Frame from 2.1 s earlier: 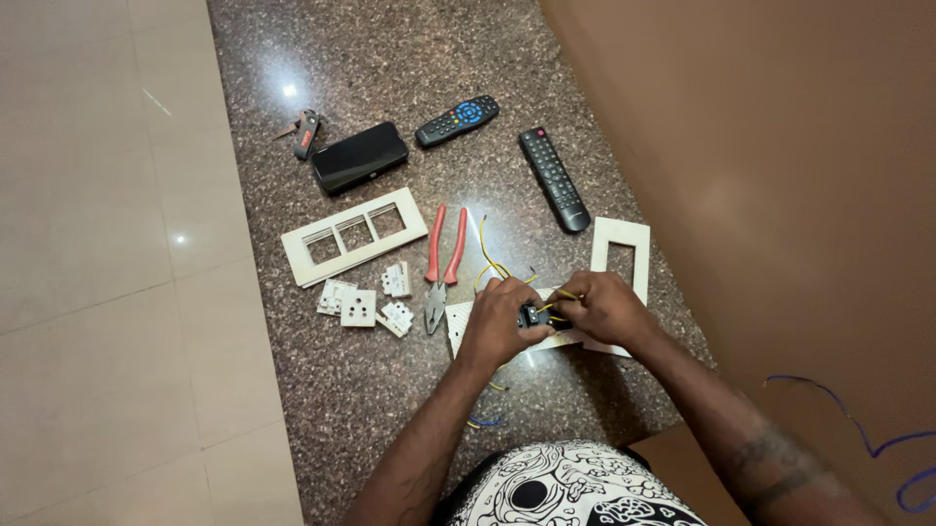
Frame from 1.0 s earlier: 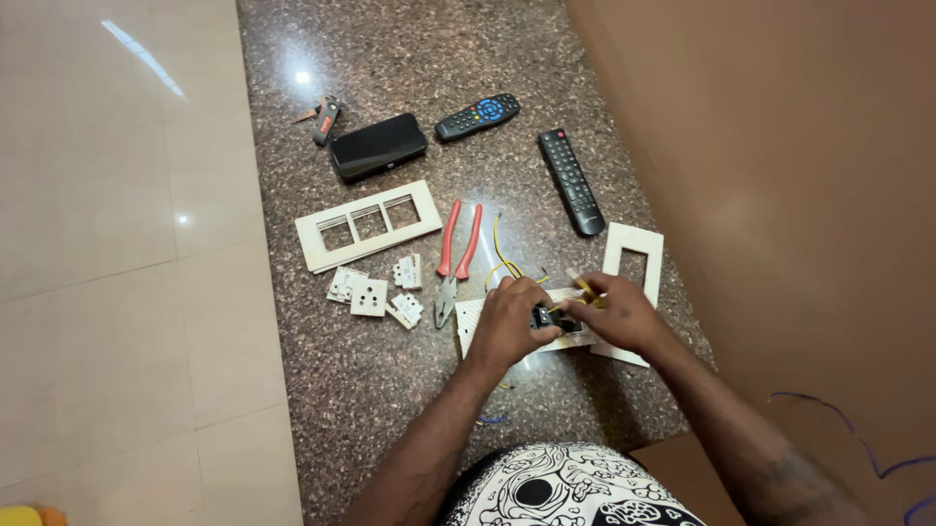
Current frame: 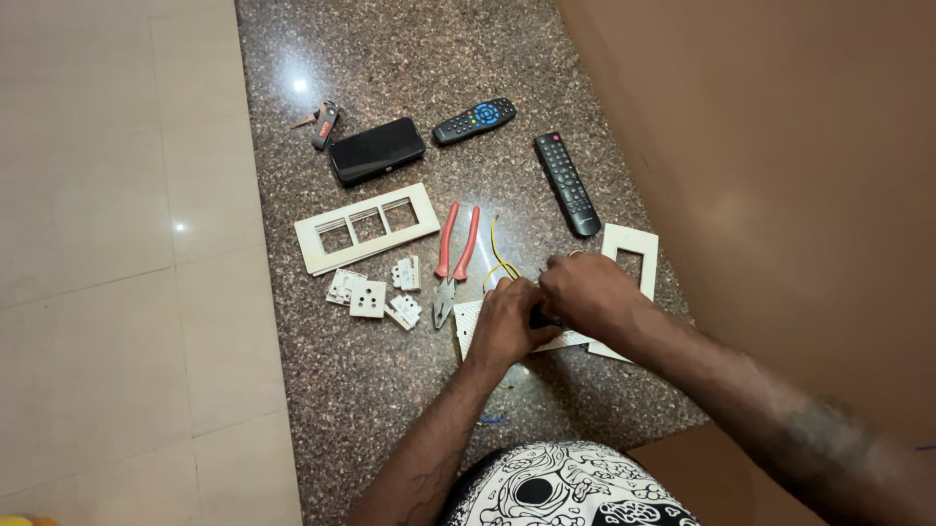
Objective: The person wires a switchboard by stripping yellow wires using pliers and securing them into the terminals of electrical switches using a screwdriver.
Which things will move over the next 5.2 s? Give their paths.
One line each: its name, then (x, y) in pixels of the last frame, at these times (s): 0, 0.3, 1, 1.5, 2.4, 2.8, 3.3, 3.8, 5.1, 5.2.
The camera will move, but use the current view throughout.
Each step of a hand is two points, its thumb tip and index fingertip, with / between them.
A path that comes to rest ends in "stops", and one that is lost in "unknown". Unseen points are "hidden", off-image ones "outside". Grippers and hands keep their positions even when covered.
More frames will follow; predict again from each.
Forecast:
right hand: (555, 312)/(565, 298) (552, 307)/(566, 305) (553, 312)/(552, 293) (553, 306)/(566, 302) (551, 310)/(565, 303) (553, 315)/(553, 294) (549, 308)/(541, 304) (556, 310)/(564, 306) (549, 296)/(562, 289) (548, 298)/(567, 284)

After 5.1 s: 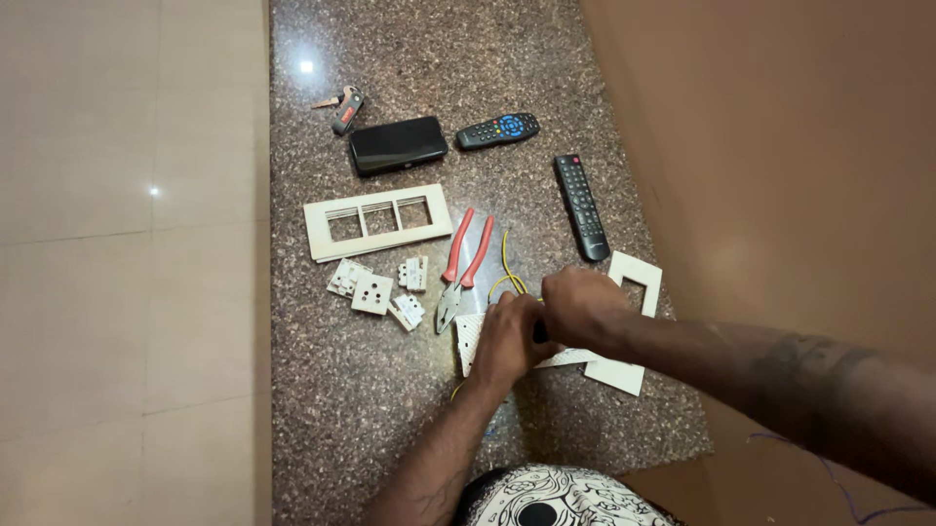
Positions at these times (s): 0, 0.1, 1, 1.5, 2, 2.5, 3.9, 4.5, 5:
left hand: (556, 351)/(545, 322) (557, 353)/(542, 318) (555, 349)/(547, 322) (552, 346)/(537, 326) (554, 352)/(540, 326) (552, 347)/(537, 323) (553, 355)/(539, 329) (553, 350)/(528, 319) (504, 314)/(494, 310)
right hand: (555, 316)/(568, 311) (554, 318)/(573, 307) (571, 341)/(585, 331) (559, 333)/(573, 318) (564, 338)/(569, 331) (569, 333)/(552, 340) (564, 333)/(576, 326) (519, 277)/(531, 268) (498, 280)/(508, 279)

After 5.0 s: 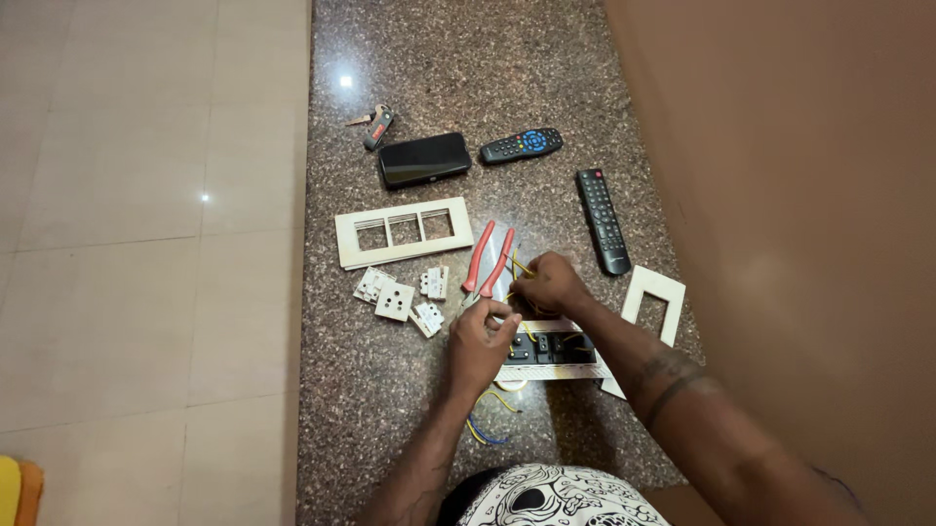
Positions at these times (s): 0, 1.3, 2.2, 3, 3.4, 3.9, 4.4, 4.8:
red-handled pliers: (481, 278) (481, 278) (481, 278) (466, 287) (503, 288) (534, 312) (547, 325) (548, 328)
yellow screwdriver: (524, 267) (571, 312) (563, 283) (556, 299) stops
yellow wire: (513, 289) (518, 281) (439, 305) (443, 313) (450, 309) (475, 287) (507, 300) (514, 306)
left hand: (516, 318)/(507, 314) (520, 307)/(526, 307) (429, 299)/(430, 306) (429, 297)/(442, 294) (440, 292)/(449, 293) (480, 283)/(478, 286) (514, 296)/(513, 294) (519, 304)/(517, 302)
right hand: (514, 287)/(524, 286) (549, 333)/(539, 319) (544, 289)/(549, 278) (477, 277)/(454, 266) (521, 304)/(523, 279) (531, 331)/(524, 338) (541, 366)/(532, 368) (541, 370)/(545, 363)

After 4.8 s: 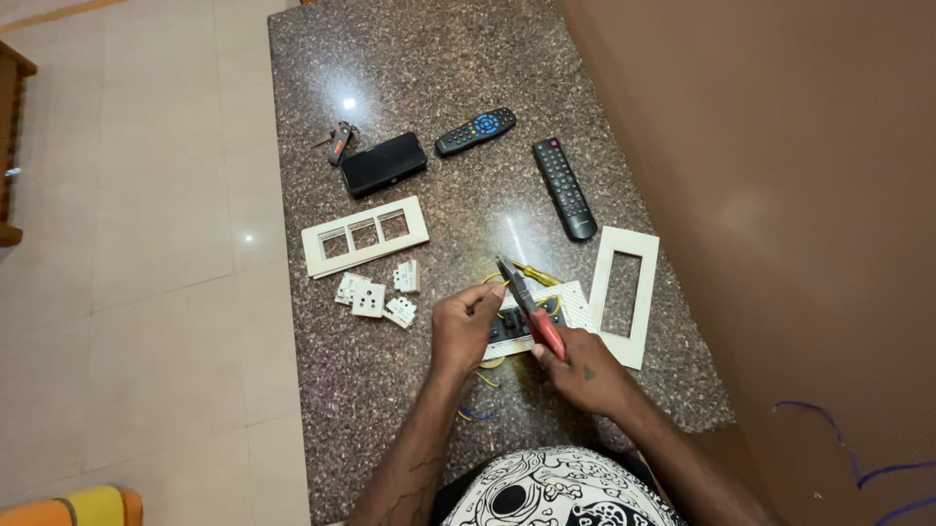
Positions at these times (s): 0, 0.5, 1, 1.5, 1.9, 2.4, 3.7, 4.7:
red-handled pliers: (532, 310) (536, 312) (563, 333) (565, 341) (549, 330) (555, 316) (530, 304) (603, 289)
yellow wire: (488, 295) (489, 299) (499, 309) (499, 322) (493, 317) (486, 303) (485, 297) (485, 320)
left hand: (500, 290)/(501, 288) (502, 291)/(505, 291) (513, 312)/(516, 317) (515, 322)/(516, 321) (504, 305)/(511, 306) (498, 288)/(509, 290) (528, 308)/(479, 318) (498, 288)/(506, 293)
right hand: (535, 353)/(541, 344) (534, 344)/(549, 346) (551, 361)/(546, 365) (553, 373)/(552, 369) (540, 358)/(539, 367) (556, 349)/(528, 331) (552, 348)/(558, 346) (603, 319)/(605, 302)

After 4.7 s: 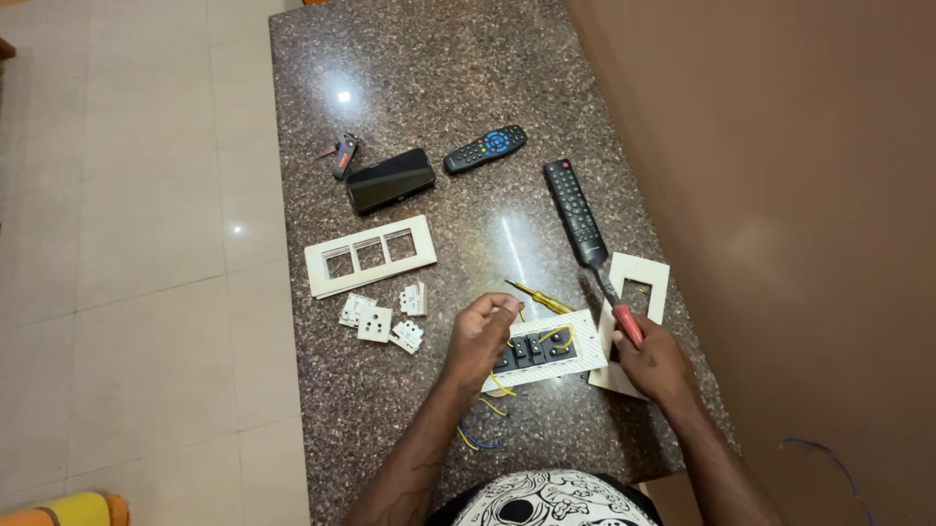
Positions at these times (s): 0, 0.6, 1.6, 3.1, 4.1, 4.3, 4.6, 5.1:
red-handled pliers: (617, 307) (603, 330) (613, 324) stops
yellow screwdriver: (541, 298) (541, 298) (555, 364) hidden (563, 360) (570, 349) (573, 343) (580, 346)
yellow wire: (500, 336) (499, 350) (501, 358) (514, 362) (505, 357) stops
left hand: (514, 305)/(521, 309) (508, 326)/(518, 329) (523, 353)/(520, 360) (532, 371)/(530, 367) (525, 358)/(518, 360) (522, 360)/(520, 355) (521, 361)/(517, 359) (514, 356)/(515, 359)
right hand: (615, 336)/(616, 318) (583, 304)/(590, 289) (544, 360)/(543, 355) (549, 360)/(544, 369) (549, 359)/(539, 346) (541, 355)/(543, 365) (542, 359)/(537, 366) (544, 356)/(534, 365)

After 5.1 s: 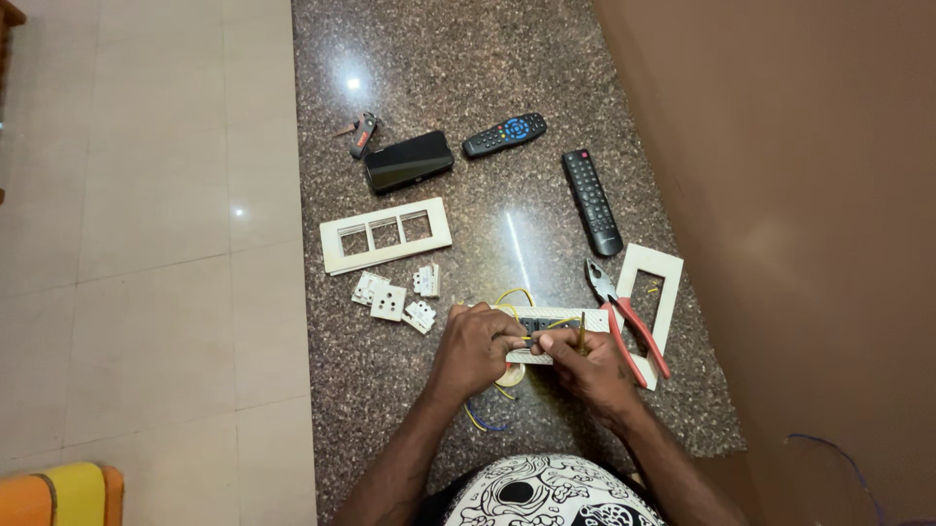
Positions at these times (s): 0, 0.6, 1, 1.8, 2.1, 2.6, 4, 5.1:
yellow screwdriver: (582, 335) (577, 344) (567, 338) (550, 329) (552, 330) (553, 332) (556, 334) (560, 327)
yellow wire: (513, 339) (510, 337) (497, 310) (492, 308) (493, 310) (487, 310) stops
left hand: (518, 339)/(519, 342) (537, 346)/(530, 332) (514, 319)/(517, 330) (508, 324)/(502, 323) (511, 326)/(500, 323) (507, 323)/(492, 327) (510, 330)/(500, 330) (511, 329)/(500, 329)
right hand: (547, 341)/(537, 350) (551, 335)/(550, 336) (549, 336)/(549, 340) (536, 355)/(543, 317) (536, 355)/(543, 319) (537, 354)/(541, 317) (536, 357)/(540, 318) (550, 352)/(548, 309)

